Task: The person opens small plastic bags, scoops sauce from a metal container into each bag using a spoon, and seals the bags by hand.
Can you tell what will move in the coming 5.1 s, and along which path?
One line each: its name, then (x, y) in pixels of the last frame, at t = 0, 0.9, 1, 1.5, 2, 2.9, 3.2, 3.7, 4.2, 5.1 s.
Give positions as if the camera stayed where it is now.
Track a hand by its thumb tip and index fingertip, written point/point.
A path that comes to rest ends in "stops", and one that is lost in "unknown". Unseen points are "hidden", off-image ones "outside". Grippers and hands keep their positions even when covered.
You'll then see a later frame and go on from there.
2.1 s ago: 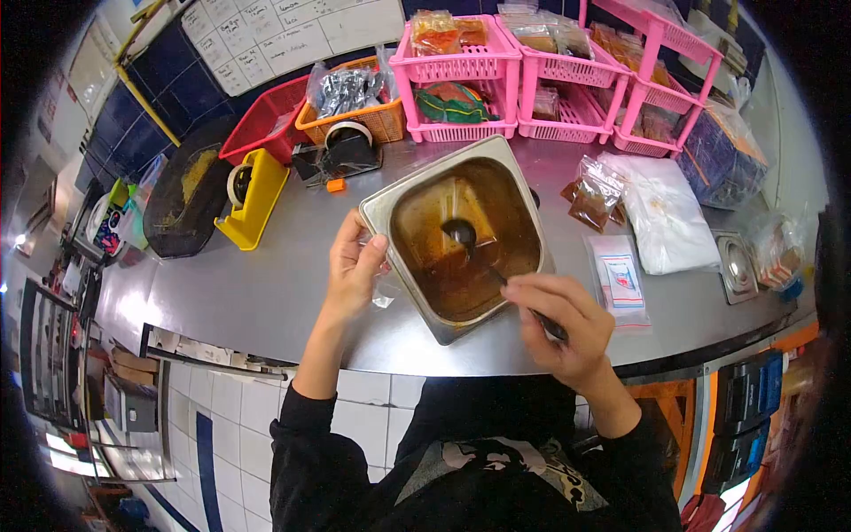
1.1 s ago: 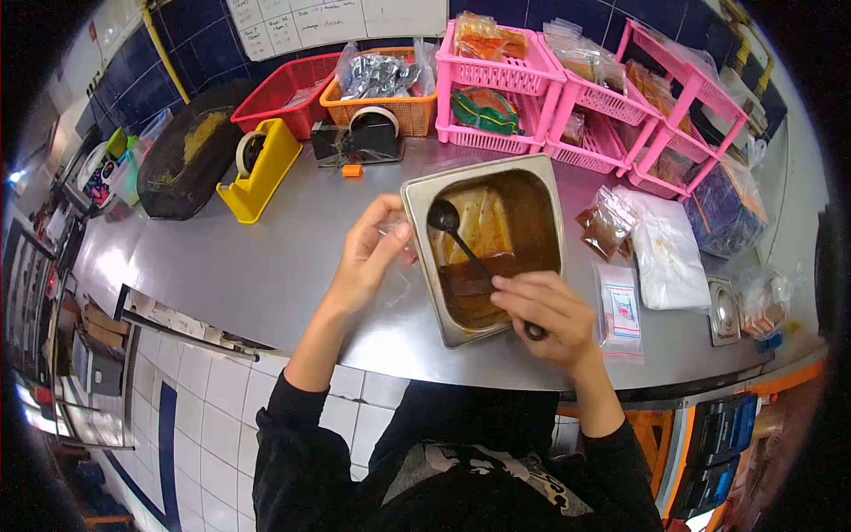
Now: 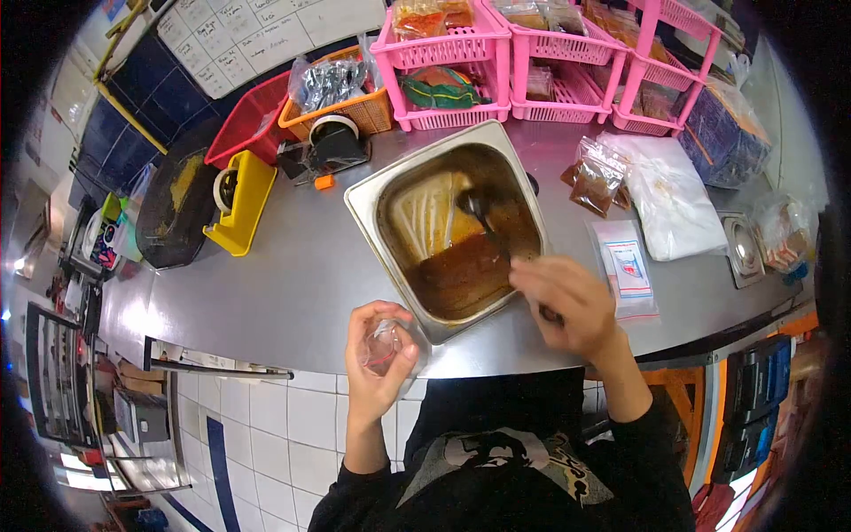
black long-handled spoon: (503, 249) (494, 282) (494, 281) (504, 271) (523, 242) (534, 233) (535, 217) (551, 154) (551, 162) (552, 181)
small clear zip bag: (392, 346) (361, 351) (358, 349) (335, 352) (327, 355) (327, 362) (345, 356) (416, 283) (417, 245) (435, 237)
left hand: (418, 342)/(393, 303) (365, 357)/(345, 323) (359, 359)/(337, 330) (320, 363)/(330, 345) (335, 364)/(312, 336) (318, 384)/(312, 364) (373, 388)/(343, 371) (456, 303)/(421, 299) (466, 251)/(407, 204) (481, 235)/(366, 170)
right hand: (540, 296)/(524, 267) (573, 285)/(553, 276) (571, 283)/(552, 276) (590, 278)/(573, 270) (620, 265)/(602, 253) (629, 253)/(616, 246) (641, 240)/(627, 232) (671, 182)/(651, 172) unknown

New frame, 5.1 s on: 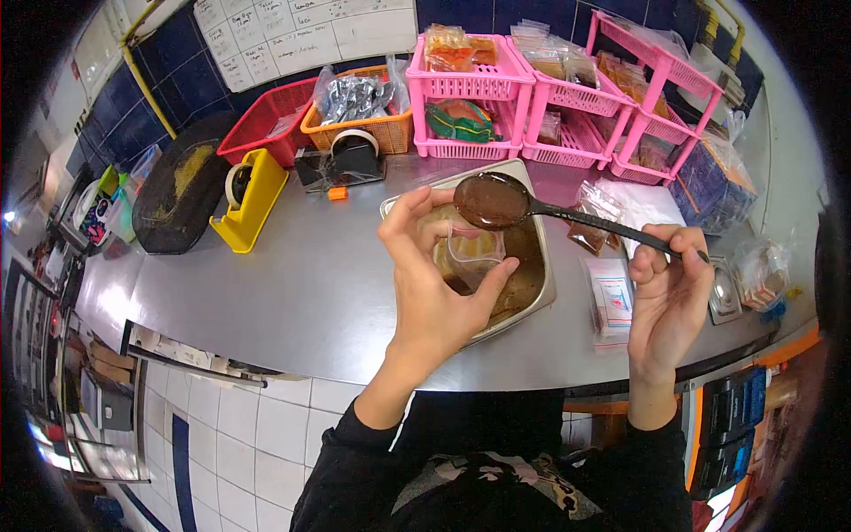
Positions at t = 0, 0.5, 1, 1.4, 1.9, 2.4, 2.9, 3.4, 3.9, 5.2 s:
black long-handled spoon: (580, 217) (584, 245) (571, 257) (561, 265) (552, 281) (571, 267) (600, 217) (578, 235) (510, 331) (510, 331)
small clear zip bag: (475, 253) (471, 256) (471, 258) (473, 256) (474, 253) (482, 242) (487, 240) (417, 285) (508, 424) (562, 467)
left hand: (509, 256)/(426, 186) (508, 257)/(422, 188) (505, 255)/(421, 190) (506, 253)/(418, 184) (504, 253)/(408, 183) (514, 252)/(413, 173) (518, 255)/(418, 171) (465, 281)/(312, 210) (537, 443)/(461, 398) (569, 469)/(571, 447)
right hand: (698, 246)/(678, 240) (706, 291)/(684, 280) (683, 321)/(660, 298) (665, 361)/(653, 342) (610, 383)/(630, 373) (637, 390)/(662, 377) (733, 288)/(709, 262) (679, 259)/(659, 246) (548, 432)/(569, 410) (588, 462)/(600, 456)

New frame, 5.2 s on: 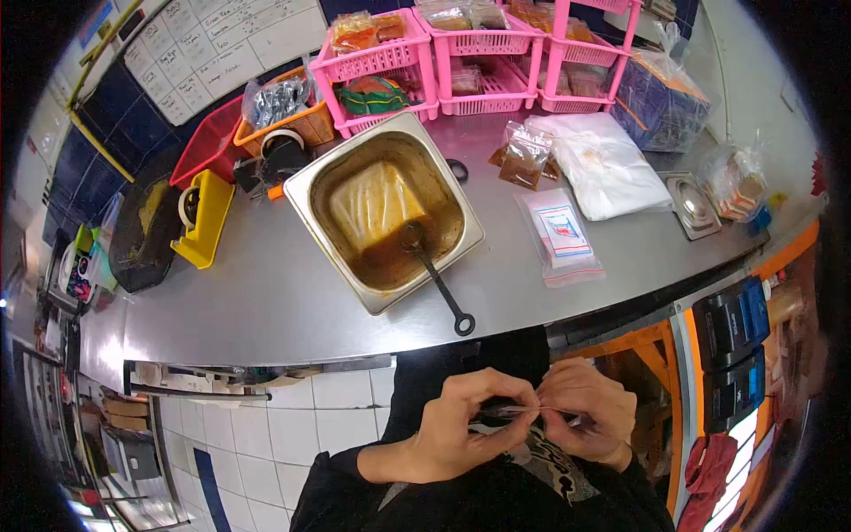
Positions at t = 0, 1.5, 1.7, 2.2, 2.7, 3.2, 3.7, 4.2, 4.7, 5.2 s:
black long-handled spoon: (436, 277) (436, 277) (436, 277) (436, 277) (436, 277) (436, 277) (436, 277) (436, 277) (442, 228) (420, 249)
small clear zip bag: (521, 414) (521, 156) stops
small clear zip bag: hidden hidden hidden (575, 327) (568, 340) (565, 331) (547, 332) (486, 410) (338, 339) (343, 338)
left hand: (522, 414)/(503, 385) (563, 285)/(554, 246) (556, 282)/(551, 249) (573, 343)/(571, 312) (565, 354)/(567, 337) (560, 360)/(564, 349) (564, 359)/(577, 330) (494, 419)/(496, 377) (354, 341)/(336, 310) (364, 341)/(337, 304)
right hand: (540, 403)/(547, 394) (580, 260)/(578, 250) (580, 262)/(583, 254) (586, 331)/(590, 323) (572, 352)/(582, 347) (579, 334)/(587, 329) (566, 353)/(568, 344) (529, 325)/(538, 289) (463, 233)/(457, 210) (483, 235)/(466, 231)

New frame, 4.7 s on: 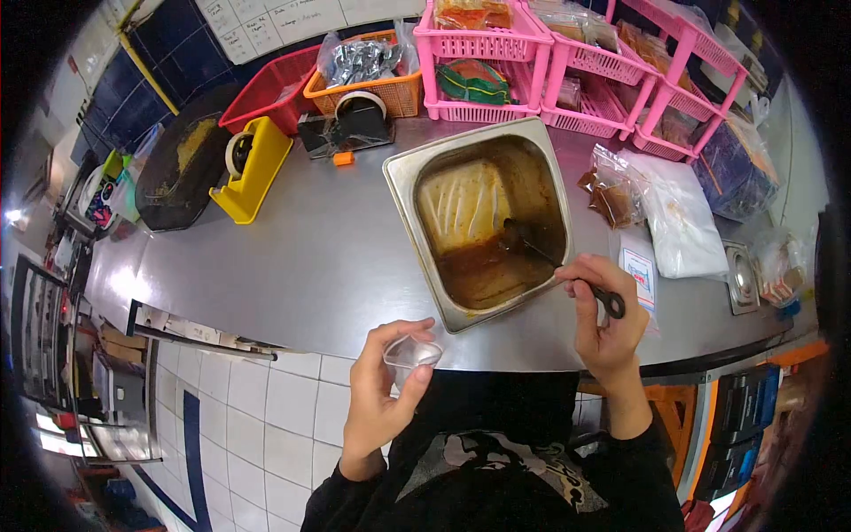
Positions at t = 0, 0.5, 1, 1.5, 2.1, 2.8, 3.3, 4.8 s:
black long-handled spoon: (551, 259) (517, 273) (520, 278) (572, 230) (616, 161) (612, 158) (605, 189) (579, 169)
small clear zip bag: (412, 358) (424, 362) (420, 356) (410, 360) (486, 257) (482, 233) (492, 227) (479, 220)
left hand: (431, 364)/(415, 324) (448, 369)/(423, 320) (447, 369)/(416, 318) (467, 373)/(373, 312) (522, 268)/(473, 207) (521, 239)/(461, 177) (537, 233)/(433, 152) (521, 230)/(405, 147)
right hand: (580, 277)/(584, 253) (597, 284)/(578, 273) (602, 298)/(582, 289) (667, 281)/(650, 267) (725, 239)/(708, 216) (729, 228)/(709, 207) (751, 263)/(729, 244) (702, 216)/(682, 205)

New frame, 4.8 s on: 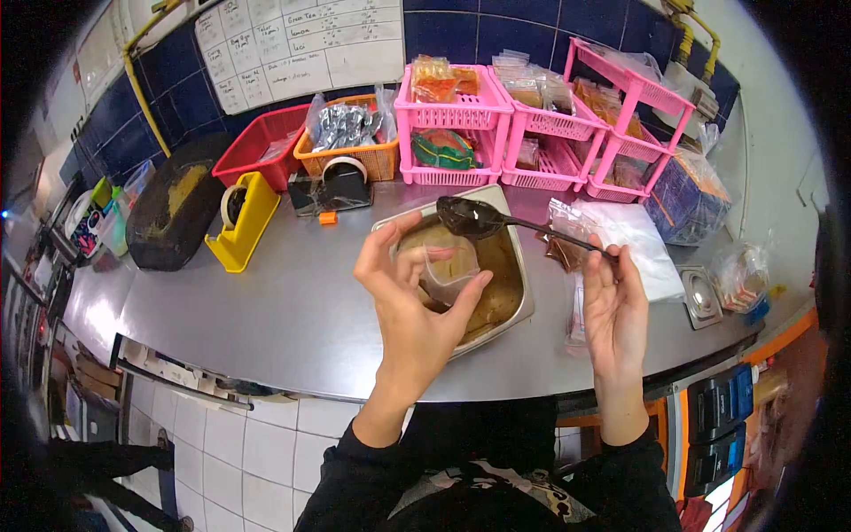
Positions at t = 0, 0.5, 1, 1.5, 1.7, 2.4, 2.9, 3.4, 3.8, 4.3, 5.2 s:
black long-handled spoon: (529, 225) (511, 326) stops
small clear zip bag: (449, 270) (380, 355) (516, 450) (562, 440) (568, 456) (584, 482) (591, 464) (633, 436) (662, 342) (629, 321) (689, 309)
left hand: (482, 276)/(398, 218) (527, 378)/(443, 298) (623, 531)/(654, 485) (673, 517)/(696, 468) (675, 529)/(696, 471) (665, 520)/(681, 488) (676, 487)/(686, 456) (712, 402)/(720, 365) (737, 260)/(732, 216) (704, 225)/(686, 197) (803, 241)/(792, 222)
right hand: (632, 249)/(614, 243) (570, 353)/(622, 301) unknown

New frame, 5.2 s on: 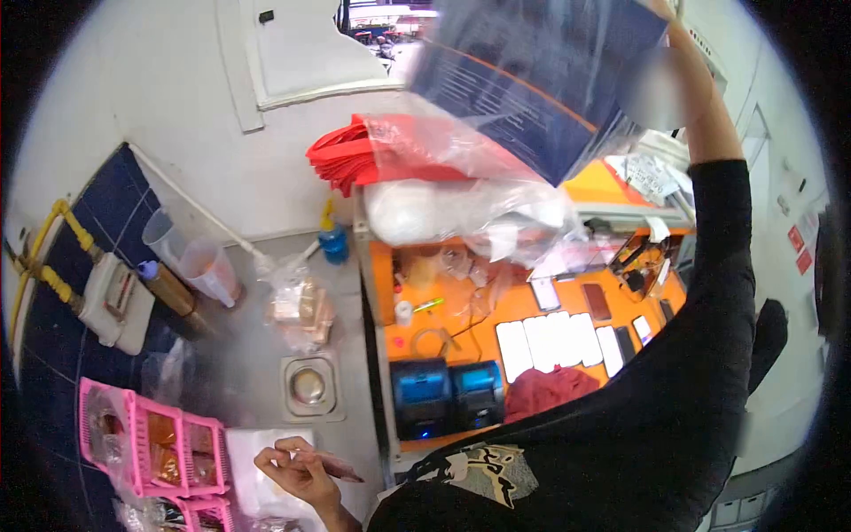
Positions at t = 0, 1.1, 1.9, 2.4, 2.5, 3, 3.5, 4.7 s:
small clear zip bag: (335, 468) (416, 435) outside stops
left hand: (304, 446)/(280, 455) (405, 476)/(379, 496) outside outside outside outside outside outside
right hand: outside (505, 360)/(475, 326) outside outside outside outside outside outside

